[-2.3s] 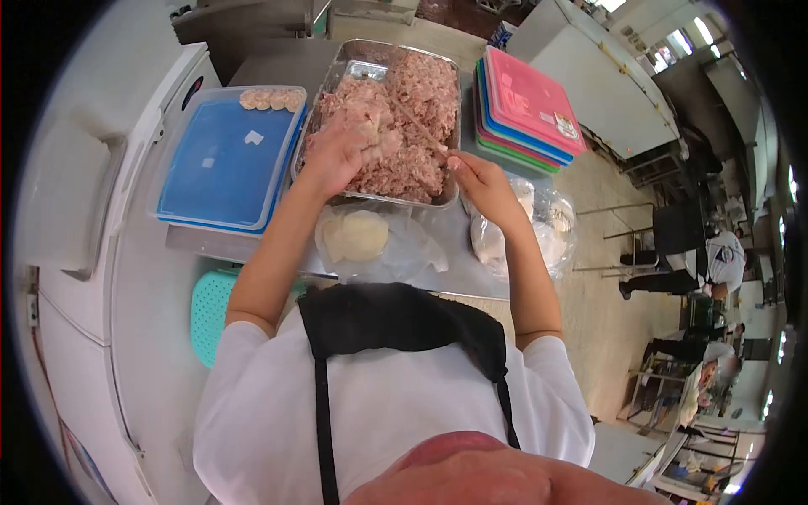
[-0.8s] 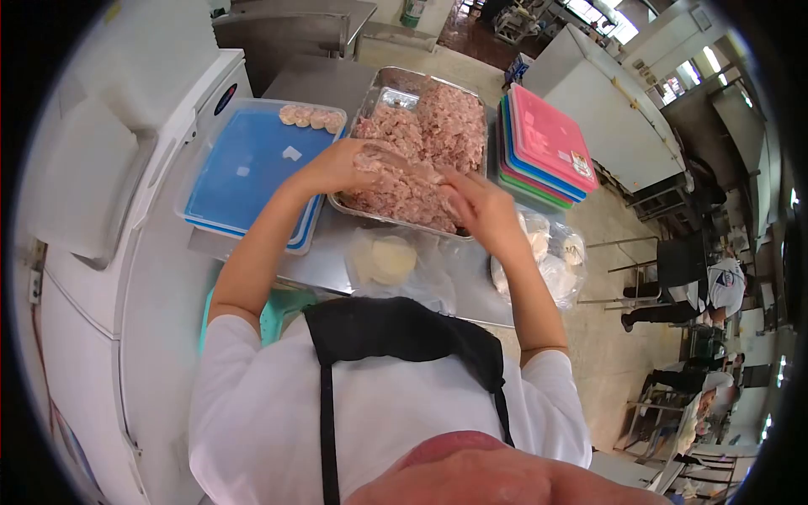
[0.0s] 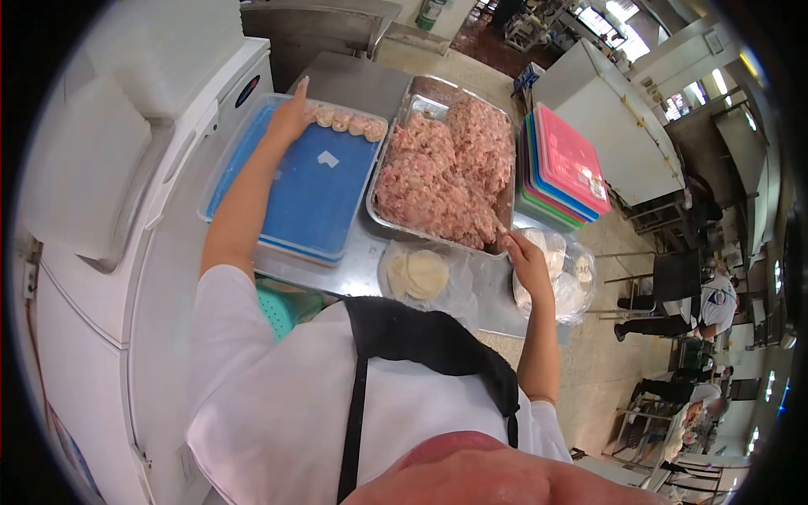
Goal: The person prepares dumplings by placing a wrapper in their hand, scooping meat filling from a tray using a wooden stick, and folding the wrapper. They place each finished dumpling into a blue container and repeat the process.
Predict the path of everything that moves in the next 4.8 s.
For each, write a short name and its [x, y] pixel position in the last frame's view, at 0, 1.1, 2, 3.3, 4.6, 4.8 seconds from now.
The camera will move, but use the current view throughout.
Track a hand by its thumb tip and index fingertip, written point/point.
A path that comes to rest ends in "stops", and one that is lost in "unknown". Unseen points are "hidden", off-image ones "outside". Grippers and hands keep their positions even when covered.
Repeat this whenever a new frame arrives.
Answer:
wooden spreading stick: [496, 222] [487, 244] [461, 244] [508, 206] [483, 210] [515, 204]
meat dumpling in round wrapper: hidden [440, 279] [422, 185] [477, 188] [465, 201] [497, 212]
left hand: [314, 118]/[305, 78] [430, 269]/[428, 262] [405, 171]/[406, 162] [457, 164]/[461, 155] [461, 213]/[448, 191] [485, 217]/[477, 181]
right hand: [507, 242]/[505, 236] [500, 251]/[503, 249] [476, 244]/[479, 242] [528, 233]/[522, 220] [507, 226]/[503, 215] [536, 226]/[530, 216]

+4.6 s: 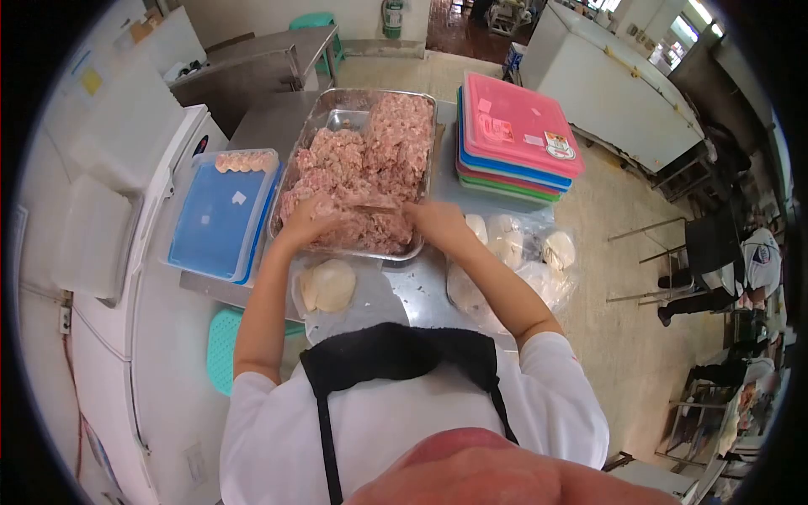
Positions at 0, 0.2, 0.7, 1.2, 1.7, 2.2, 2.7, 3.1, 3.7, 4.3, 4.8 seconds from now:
wooden spreading stick: [376, 208] [391, 193] [349, 217] [251, 221] [337, 241] [349, 256] [393, 243] [383, 250] [403, 226] [380, 247] [338, 195]
meat dumpling in round wrapper: [324, 206] [320, 211] [328, 209] [244, 209] [202, 175] [213, 162] stops
meat dumpling in round wrapper: hidden hidden hidden hidden hidden hidden hidden [328, 288] [319, 270] [297, 237] [315, 193]
left hand: [339, 219]/[330, 199] [332, 218]/[323, 183] [332, 223]/[334, 201] [251, 231]/[252, 204] [203, 186]/[200, 164] [212, 163]/[207, 138] [212, 176]/[218, 150] [319, 275]/[325, 263] [308, 264]/[308, 260] [286, 235]/[291, 219] [283, 172]/[312, 166]
right hand: [411, 219]/[406, 208] [424, 211]/[421, 201] [381, 237]/[381, 223] [282, 250]/[283, 233] [336, 264]/[344, 255] [348, 282]/[354, 271] [405, 252]/[418, 255] [398, 262]/[403, 262] [415, 233]/[423, 233] [387, 254]/[404, 254] [347, 214]/[354, 199]

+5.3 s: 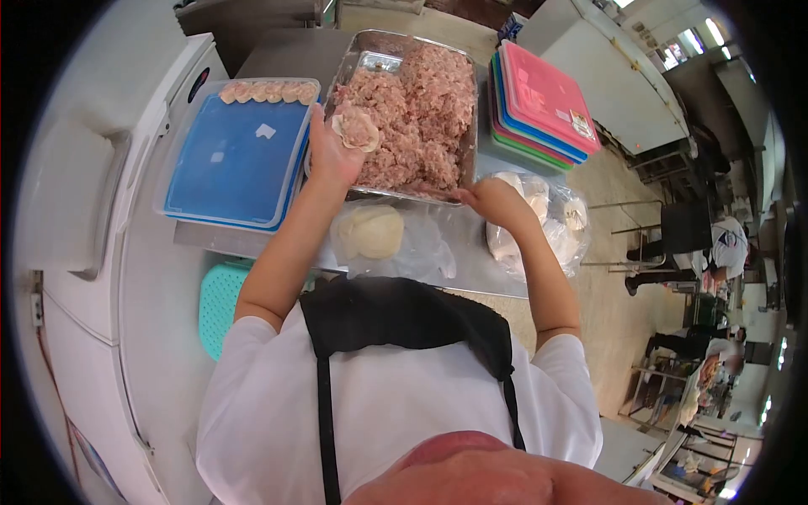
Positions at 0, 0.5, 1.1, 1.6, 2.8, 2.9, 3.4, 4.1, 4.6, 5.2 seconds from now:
wooden spreading stick: [436, 192] [421, 152] [443, 161] [444, 163] [388, 173] [404, 183] [423, 193] [458, 176] [447, 182] [441, 197]
meat dumpling in round wrapper: [356, 129] [390, 135] [409, 154] [380, 143] [224, 111] [211, 100] [223, 93] stops
meat dumpling in round wrapper: hidden hidden hidden hidden hidden hidden hidden [382, 232] [375, 216] [358, 178]
left hand: [312, 107]/[353, 101] [355, 102]/[385, 103] [423, 174]/[433, 146] [398, 166]/[382, 132] [228, 125]/[223, 101] [214, 109]/[211, 89] [225, 91]/[218, 61] [369, 225]/[384, 208] [362, 207]/[362, 204] [351, 172]/[359, 163]
right hand: [461, 194]/[473, 202] [462, 175]/[462, 160] [485, 179]/[474, 166] [472, 171]/[467, 166] [388, 183]/[391, 176] [408, 202]/[411, 195] [426, 219]/[430, 210] [473, 187]/[476, 191] [467, 185]/[470, 187] [451, 201]/[459, 204]

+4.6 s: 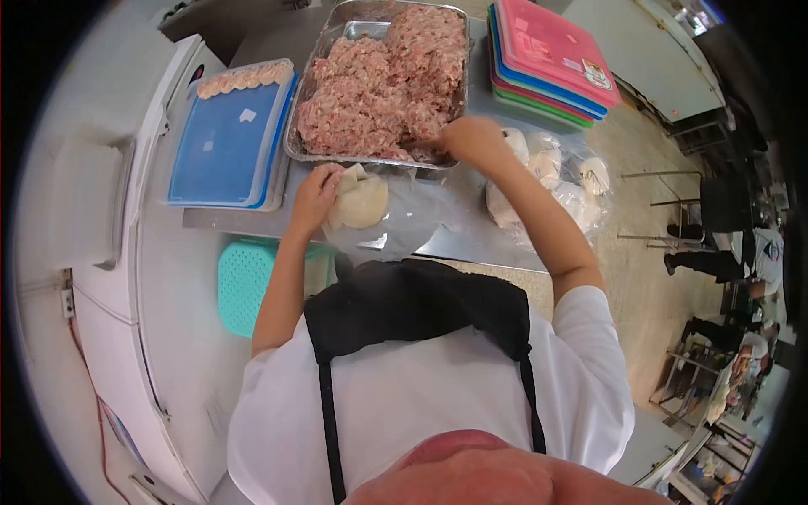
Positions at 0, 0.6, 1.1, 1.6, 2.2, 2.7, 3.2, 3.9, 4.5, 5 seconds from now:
wooden spreading stick: [429, 143] [421, 159] [364, 102] [376, 170] [426, 91] [371, 113] [386, 99] [406, 114] [355, 107] [290, 123]
meat dumpling in round wrapper: [353, 184] [321, 149] [332, 106] [297, 98] [297, 131] [310, 115] [340, 103] [350, 118] [333, 106] [232, 131]
left hand: [337, 177]/[340, 173] [311, 143]/[322, 134] [299, 89]/[331, 82] [250, 90]/[295, 76] [265, 123]/[293, 107] [261, 98]/[307, 85] [355, 116]/[346, 70] [366, 127]/[354, 107] [345, 122]/[348, 98] [252, 144]/[253, 118]
right hand: [452, 144]/[457, 146] [431, 162]/[443, 165] [374, 125]/[380, 112] [391, 188]/[392, 173] [400, 148]/[399, 137] [409, 122]/[415, 115] [434, 117]/[435, 122] [438, 126]/[432, 115] [401, 134]/[401, 119] [320, 146]/[327, 129]

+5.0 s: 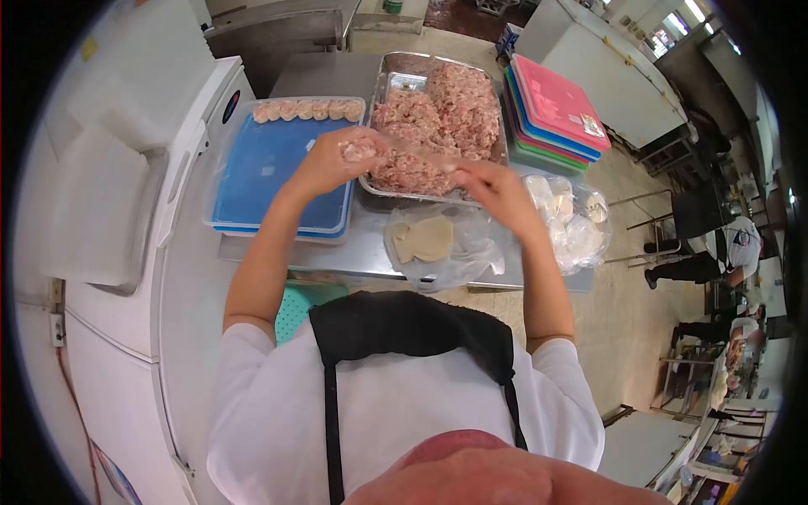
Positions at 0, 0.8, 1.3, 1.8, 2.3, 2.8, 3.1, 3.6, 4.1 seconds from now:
wooden spreading stick: [423, 155] [321, 157] [443, 185] [476, 194] [500, 180] [502, 194] [504, 166] [482, 199] [464, 187]
meat dumpling in round wrapper: [359, 150] [267, 142] [246, 113] stops
meat dumpling in round wrapper: hidden hidden hidden hidden hidden [442, 235] [449, 233] [439, 219] [416, 214]
left hand: [379, 167]/[380, 143] [277, 164]/[275, 137] [246, 115]/[242, 101] [253, 118]/[247, 105] [389, 142]/[390, 114] [445, 237]/[441, 229] [450, 225]/[445, 224] [435, 206]/[438, 201] [413, 202]/[416, 194]
right hand: [458, 179]/[454, 166] [358, 176]/[358, 162] [451, 202]/[448, 196] [482, 208]/[484, 198] [517, 184]/[518, 187] [516, 200]/[516, 200] [533, 173]/[533, 174] [496, 206]/[496, 207] [473, 193]/[479, 195]

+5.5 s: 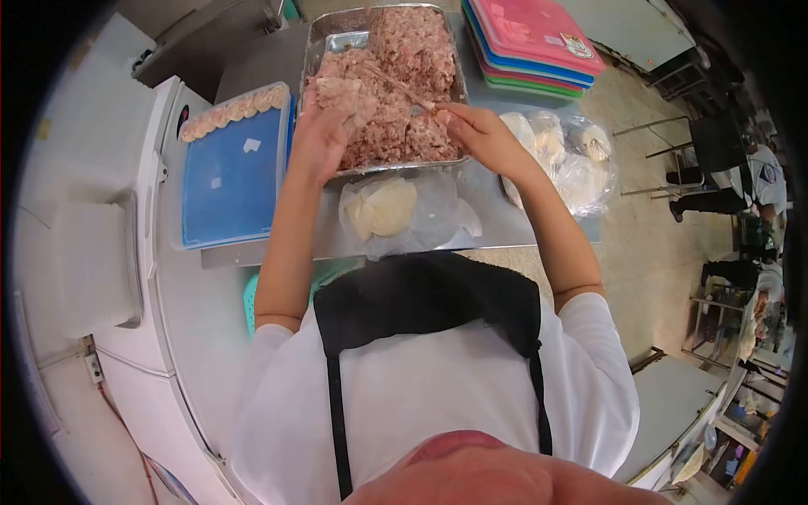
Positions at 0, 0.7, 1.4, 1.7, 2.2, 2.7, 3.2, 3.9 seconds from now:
wooden spreading stick: [401, 87] [410, 125] [408, 140] [421, 111] [423, 152] [397, 124] [368, 130] [359, 127]
meat dumpling in round wrapper: [345, 100] [361, 131] [374, 138] [368, 119] [327, 119] [347, 132] [343, 130] [318, 137]
left hand: [337, 99]/[333, 71] [375, 153]/[370, 133] [389, 155]/[379, 125] [395, 135]/[376, 105] [352, 130]/[339, 109] [359, 148]/[354, 117] [368, 144]/[361, 122] [342, 155]/[338, 129]
right hand: [438, 119]/[427, 116] [441, 139]/[432, 124] [458, 148]/[444, 138] [462, 119]/[452, 109] [442, 152]/[447, 154] [449, 130]/[441, 116] [424, 144]/[415, 128] [416, 144]/[413, 122]

